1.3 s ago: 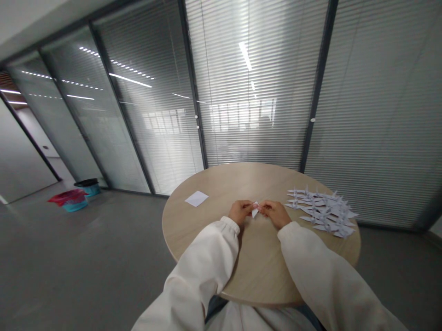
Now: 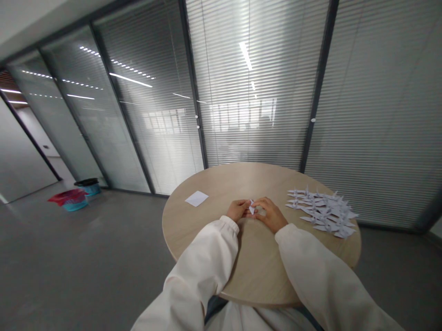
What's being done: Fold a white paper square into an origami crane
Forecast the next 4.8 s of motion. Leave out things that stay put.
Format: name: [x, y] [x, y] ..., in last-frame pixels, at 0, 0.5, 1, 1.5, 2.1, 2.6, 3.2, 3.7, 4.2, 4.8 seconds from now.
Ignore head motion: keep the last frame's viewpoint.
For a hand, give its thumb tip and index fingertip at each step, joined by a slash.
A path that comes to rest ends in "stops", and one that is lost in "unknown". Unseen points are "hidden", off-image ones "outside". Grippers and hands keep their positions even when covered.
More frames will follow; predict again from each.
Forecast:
right hand: [254, 214]/[251, 207] [258, 206]/[255, 206] [263, 201]/[261, 204] [261, 203]/[259, 202] [258, 207]/[257, 209] [259, 208]/[258, 212] [257, 206]/[257, 208] [256, 207]/[258, 206] [256, 215]/[252, 205] [255, 214]/[253, 205]

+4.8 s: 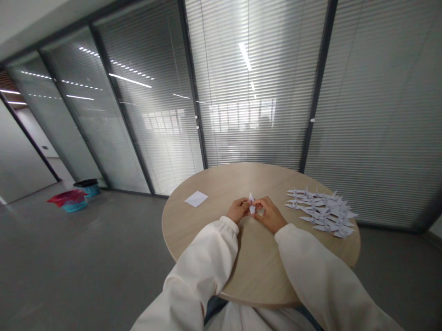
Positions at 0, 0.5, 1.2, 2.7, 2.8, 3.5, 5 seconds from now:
left hand: [254, 202]/[255, 202] [253, 201]/[256, 206] [259, 207]/[260, 211] [255, 203]/[255, 202] stops
right hand: [255, 215]/[253, 205] [258, 205]/[256, 206] [262, 202]/[261, 204] [254, 209]/[253, 214] stops

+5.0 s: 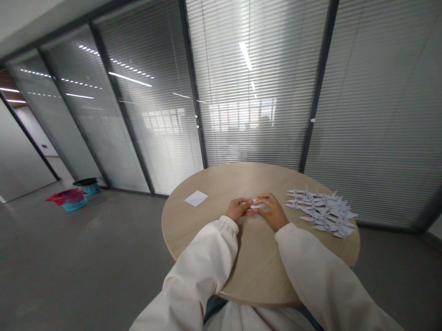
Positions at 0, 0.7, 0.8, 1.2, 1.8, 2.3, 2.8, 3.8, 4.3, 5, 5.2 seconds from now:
left hand: [254, 202]/[253, 202] [255, 203]/[255, 203] [255, 203]/[255, 203] [256, 203]/[255, 203] [255, 203]/[256, 201] [256, 204]/[256, 201] [255, 205]/[253, 200] [256, 205]/[255, 203] [258, 204]/[258, 205] stops
right hand: [255, 209]/[255, 204] [256, 209]/[255, 205] [256, 209]/[255, 205] [255, 208]/[255, 206] [258, 204]/[258, 204] [259, 204]/[263, 202] [259, 205]/[263, 196] [259, 204]/[257, 197] [260, 203]/[256, 199] [260, 204]/[255, 204] [260, 204]/[256, 205]

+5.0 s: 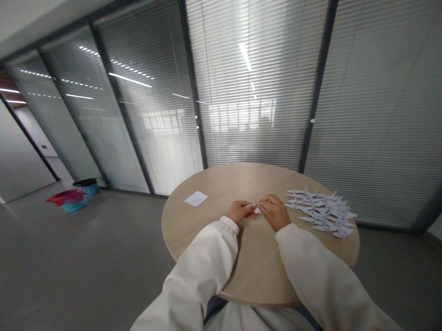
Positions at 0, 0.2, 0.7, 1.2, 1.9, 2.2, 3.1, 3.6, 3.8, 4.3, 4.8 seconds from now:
left hand: [259, 207]/[258, 208] [259, 207]/[259, 209] [256, 206]/[258, 208] [252, 199]/[256, 204] [257, 202]/[258, 204] [257, 204]/[258, 205] [257, 204]/[257, 209] [258, 204]/[258, 208] [260, 206]/[258, 207] [258, 204]/[259, 205] [256, 203]/[258, 203]

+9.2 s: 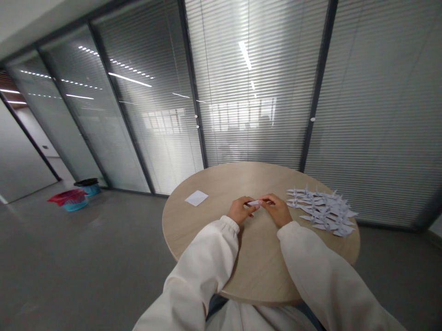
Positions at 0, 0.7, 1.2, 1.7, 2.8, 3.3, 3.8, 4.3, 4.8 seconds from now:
left hand: [259, 207]/[258, 204] [255, 203]/[255, 206] [254, 200]/[254, 203] [253, 200]/[255, 198] [254, 201]/[256, 203] [254, 201]/[256, 203] [258, 205]/[256, 198] stops

